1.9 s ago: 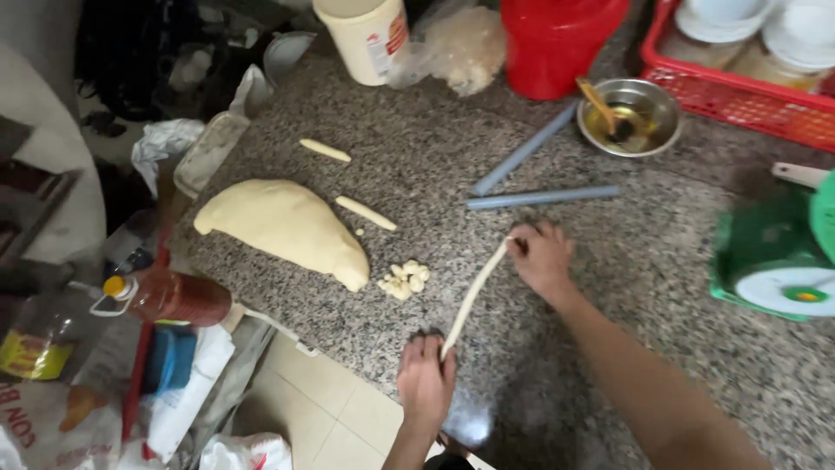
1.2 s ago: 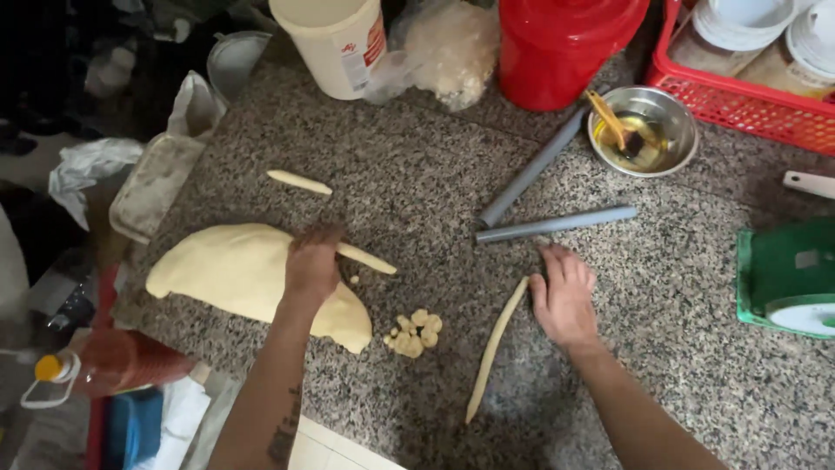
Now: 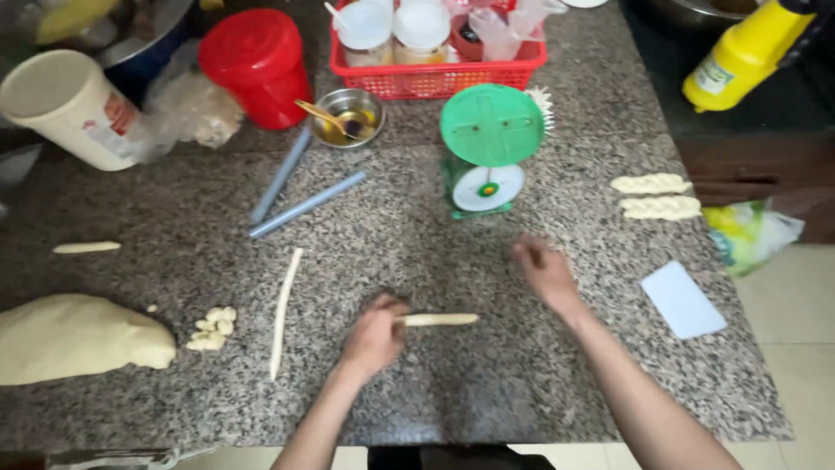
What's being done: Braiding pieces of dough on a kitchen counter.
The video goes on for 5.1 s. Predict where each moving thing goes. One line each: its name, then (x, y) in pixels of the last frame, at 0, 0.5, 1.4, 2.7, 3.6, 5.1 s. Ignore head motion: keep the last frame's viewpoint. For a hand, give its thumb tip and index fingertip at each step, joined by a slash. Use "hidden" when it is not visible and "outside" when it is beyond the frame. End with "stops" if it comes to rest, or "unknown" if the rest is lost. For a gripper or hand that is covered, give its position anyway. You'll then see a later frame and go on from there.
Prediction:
pale dough strand: (436, 319) (437, 327) (439, 355) (433, 314) (430, 335) (426, 334)
left hand: (402, 328)/(410, 316) (439, 329)/(428, 298) (439, 401)/(429, 350) (421, 311)/(421, 270) (415, 338)/(419, 307) (407, 331)/(412, 299)
right hand: (516, 246)/(514, 244) (431, 323)/(428, 289) (441, 383)/(445, 337) (444, 306)/(450, 271) (440, 333)/(439, 296) (450, 330)/(450, 293)

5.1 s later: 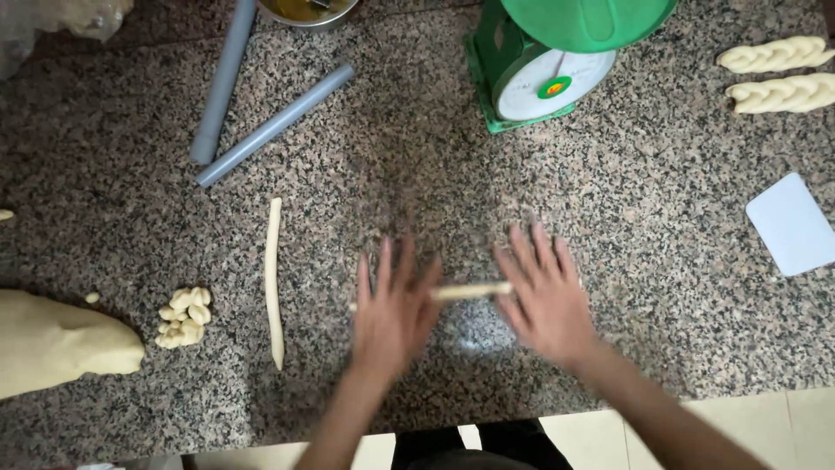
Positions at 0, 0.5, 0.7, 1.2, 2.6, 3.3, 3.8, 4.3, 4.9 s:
pale dough strand: (463, 292) (455, 250) (463, 295) (442, 268) (472, 295) (481, 301) (476, 322) (450, 265) (451, 262)
left hand: (439, 293)/(442, 251) (411, 212)/(389, 170) (421, 303)/(417, 261) (402, 237)/(374, 197) (462, 298)/(446, 256) (445, 305)/(435, 263) (440, 365)/(417, 317) (416, 235)/(400, 190) (416, 225)/(393, 182)
right hand: (496, 289)/(493, 240) (495, 213)/(509, 163) (499, 294)/(498, 244) (421, 224)/(428, 183) (504, 266)/(522, 214) (516, 283)/(515, 236) (512, 357)/(508, 307) (435, 245)/(432, 205) (445, 231)/(451, 185)

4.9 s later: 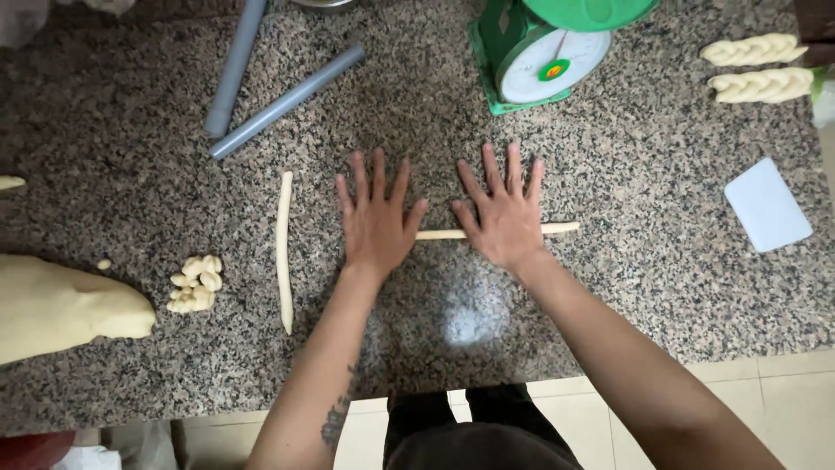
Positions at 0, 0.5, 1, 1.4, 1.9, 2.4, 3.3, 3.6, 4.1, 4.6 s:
pale dough strand: (458, 234) (486, 276) (486, 284) (405, 245) (374, 238) stops
pale dough strand: (10, 183) (10, 183) (10, 183) (10, 183) (10, 183) (10, 183) (53, 181) (19, 175) (317, 191) (548, 239)
left hand: (426, 198)/(405, 158) (402, 302)/(385, 269) (438, 326)/(437, 304) (406, 321)/(400, 308) (381, 319)/(363, 306) (207, 319)/(185, 305) outside outside (301, 211)/(317, 183) (533, 264)/(537, 244)
right hand: (454, 204)/(459, 162) (574, 283)/(585, 248) (547, 240)/(538, 233) (417, 164)/(410, 161) (372, 157)/(357, 155) (411, 167)/(412, 134) (419, 213)/(429, 193) (389, 221)/(406, 206) (484, 232)/(481, 218) (694, 198)/(685, 190)

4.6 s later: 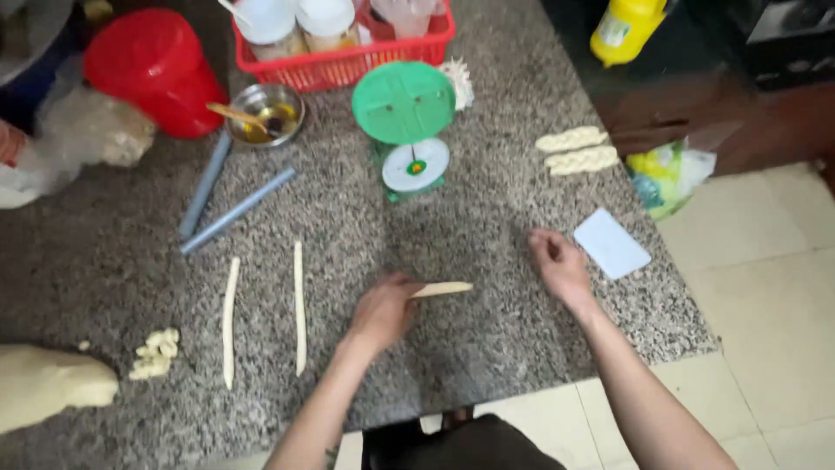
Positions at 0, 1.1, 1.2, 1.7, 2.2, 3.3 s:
pale dough strand: (441, 289) (428, 275) (427, 277) (434, 298) (441, 329) (433, 287)
left hand: (415, 304)/(421, 290) (426, 232)/(406, 204) (433, 245)/(422, 219) (438, 289)/(418, 253) (442, 369)/(437, 329) (424, 260)/(422, 232)
right hand: (531, 241)/(531, 237) (423, 232)/(438, 199) (416, 240)/(420, 205) (435, 281)/(434, 249) (454, 359)/(450, 321) (432, 267)/(428, 238)

